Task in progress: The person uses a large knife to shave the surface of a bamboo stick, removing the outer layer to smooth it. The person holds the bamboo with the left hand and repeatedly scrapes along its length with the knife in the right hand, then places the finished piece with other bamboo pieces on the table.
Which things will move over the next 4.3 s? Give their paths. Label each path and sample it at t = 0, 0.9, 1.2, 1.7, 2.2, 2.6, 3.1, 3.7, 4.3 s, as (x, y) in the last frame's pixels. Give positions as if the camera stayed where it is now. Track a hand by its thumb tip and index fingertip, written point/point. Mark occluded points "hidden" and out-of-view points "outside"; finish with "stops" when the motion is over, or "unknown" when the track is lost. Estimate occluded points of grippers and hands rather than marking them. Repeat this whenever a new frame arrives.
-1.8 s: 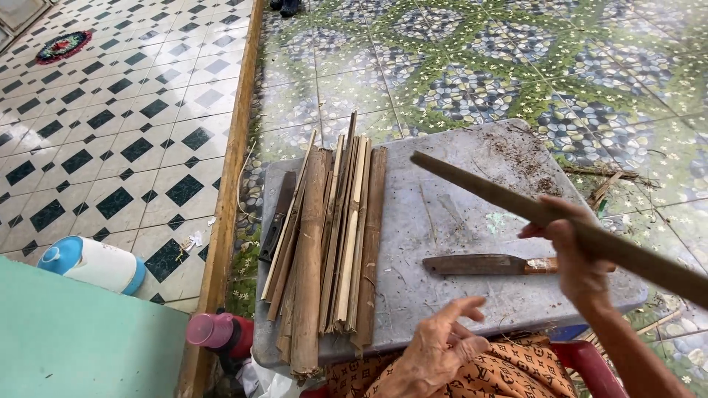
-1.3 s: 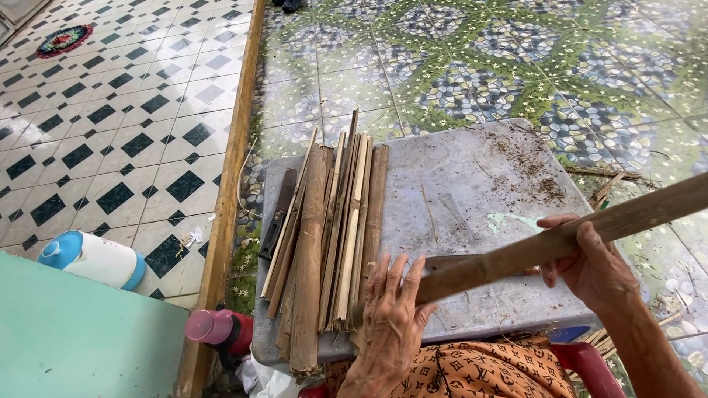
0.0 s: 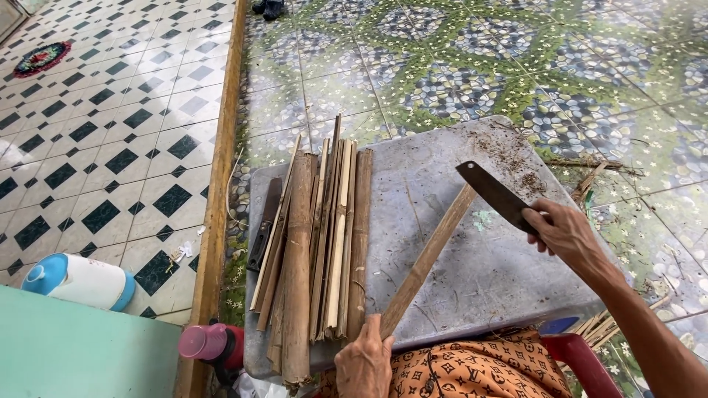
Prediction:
large knife with wooden handle: (531, 220) (477, 248) (480, 262) (467, 269) (469, 272) (498, 213) (478, 258) (469, 288) (470, 274)
left hand: (393, 340)/(377, 318) (399, 336)/(387, 316) (398, 338)/(389, 322) (399, 336)/(390, 319) (400, 336)/(392, 319) (401, 335)/(392, 320) (402, 336)/(393, 318) (400, 336)/(391, 315) (410, 338)/(388, 305)
right hand: (527, 215)/(524, 223) (473, 243)/(471, 245) (474, 257)/(475, 265) (464, 265)/(462, 272) (464, 266)/(460, 272) (494, 207)/(491, 209) (475, 253)/(475, 260) (464, 282)/(462, 290) (469, 272)/(466, 277)

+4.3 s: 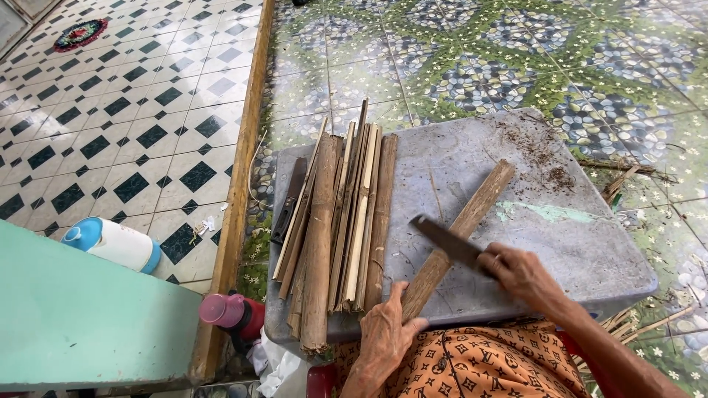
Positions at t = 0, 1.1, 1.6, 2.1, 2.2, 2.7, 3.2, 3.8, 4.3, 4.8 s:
split bamboo stick: (447, 249) (446, 250) (452, 255) (449, 235) (450, 236) (449, 236) (446, 234) (450, 236) stops
large knife with wooden handle: (489, 264) (486, 265) (505, 257) (489, 268) (491, 261) (489, 264) (489, 256) (494, 258) (493, 247) (491, 253)
left hand: (426, 320)/(406, 286) (424, 322)/(413, 291) (427, 326)/(431, 304) (423, 285)/(433, 284) (424, 285)/(434, 286) (422, 286)/(431, 285) (416, 285)/(425, 286) (426, 288)/(433, 287) stops
right hand: (488, 262)/(485, 267) (486, 264)/(480, 264) (504, 272)/(495, 242) (494, 282)/(478, 255) (499, 278)/(484, 251) (491, 279)/(476, 253) (491, 271)/(478, 247) (494, 271)/(479, 246) (492, 260)/(481, 236) (490, 267)/(476, 240)

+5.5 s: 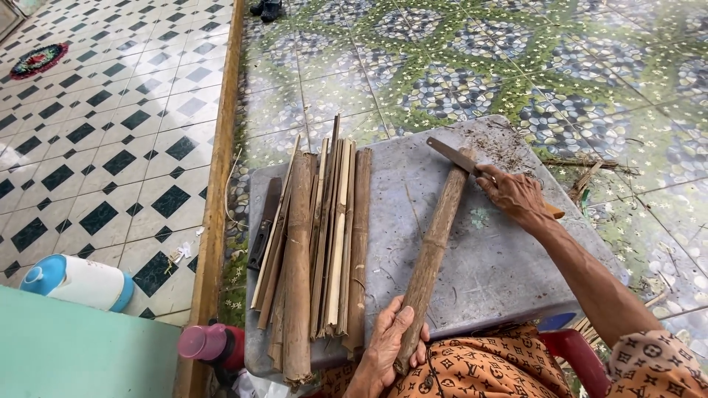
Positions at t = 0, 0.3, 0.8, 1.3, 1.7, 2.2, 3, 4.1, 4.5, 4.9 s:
large knife with wooden handle: (491, 178) (495, 171) (489, 200) (491, 250) (480, 271) (491, 242) (508, 209) (494, 162) (485, 176) (485, 199)
left hand: (413, 307)/(422, 301) (410, 309)/(420, 302) (399, 304)/(409, 286) (402, 305)/(409, 284) (399, 304)/(408, 283) (400, 303)/(407, 282) (402, 301)/(411, 281) (406, 304)/(412, 288) stops
right hand: (481, 179)/(481, 168) (481, 170)/(484, 162) (488, 206)/(482, 193) (490, 263)/(479, 239) (478, 285)/(462, 257) (485, 255)/(475, 231) (495, 214)/(491, 198) (481, 155)/(491, 163) (477, 174)/(482, 177) (475, 194)/(479, 196)

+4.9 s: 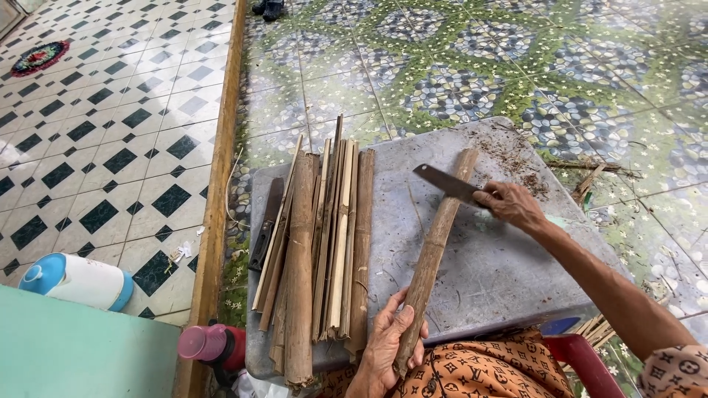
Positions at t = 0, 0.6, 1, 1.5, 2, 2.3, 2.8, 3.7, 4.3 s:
split bamboo stick: (433, 249) (435, 249) (435, 250) (437, 250) (438, 251) (437, 252) (425, 258) (435, 214) (469, 220)
large knife with wooden handle: (488, 201) (474, 220) (478, 217) (485, 241) (507, 183) (471, 237) (526, 204) (525, 217) (525, 217)
left hand: (412, 306)/(417, 289) (414, 309)/(419, 290) (414, 309)/(419, 290) (415, 308)/(420, 289) (417, 311)/(422, 293) (417, 310)/(421, 292) (405, 319)/(407, 299) (402, 339)/(392, 308) (406, 346)/(400, 319)
right hand: (478, 195)/(482, 198) (468, 219)/(467, 225) (472, 215)/(471, 216) (476, 238)/(479, 247) (498, 179)/(503, 184) (466, 237)/(464, 242) (516, 200)/(515, 183) (452, 197)/(463, 153) (525, 159)/(516, 183)

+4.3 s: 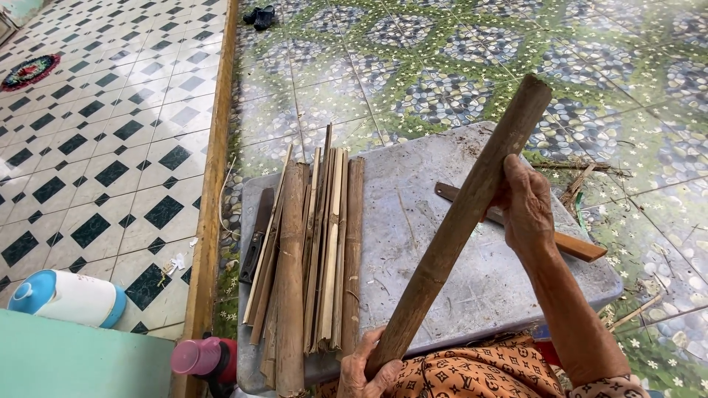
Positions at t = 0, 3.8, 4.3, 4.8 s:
split bamboo stick: (457, 227) (410, 263) (410, 269) (408, 273)
left hand: (399, 355)/(393, 328) (397, 341)/(397, 325) stops
right hand: (510, 164)/(501, 189) (626, 349)/(653, 345) (507, 241)/(506, 222) (510, 236)/(510, 213)

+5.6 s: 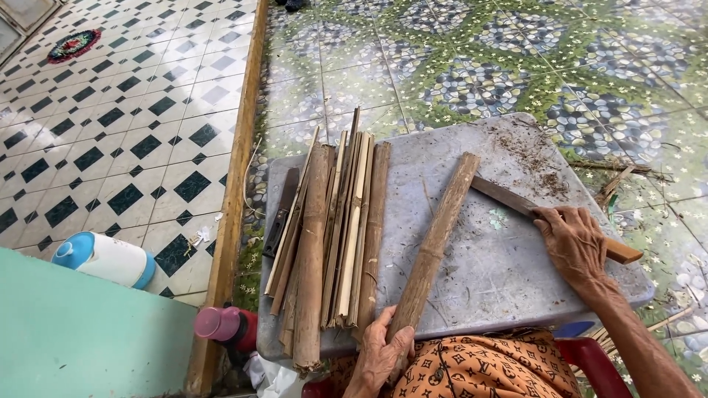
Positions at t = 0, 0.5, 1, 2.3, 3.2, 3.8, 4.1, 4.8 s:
large knife with wooden handle: (550, 219) (556, 213) (501, 181) (502, 187) (498, 196) (591, 259) (587, 253) (500, 205)
right hand: (538, 221)/(540, 206) (554, 211)/(552, 203) (485, 171)/(502, 179) (491, 181)/(499, 187) (483, 194)/(491, 192) (581, 256)/(590, 248) (577, 247)/(584, 242) (490, 198)/(492, 206)

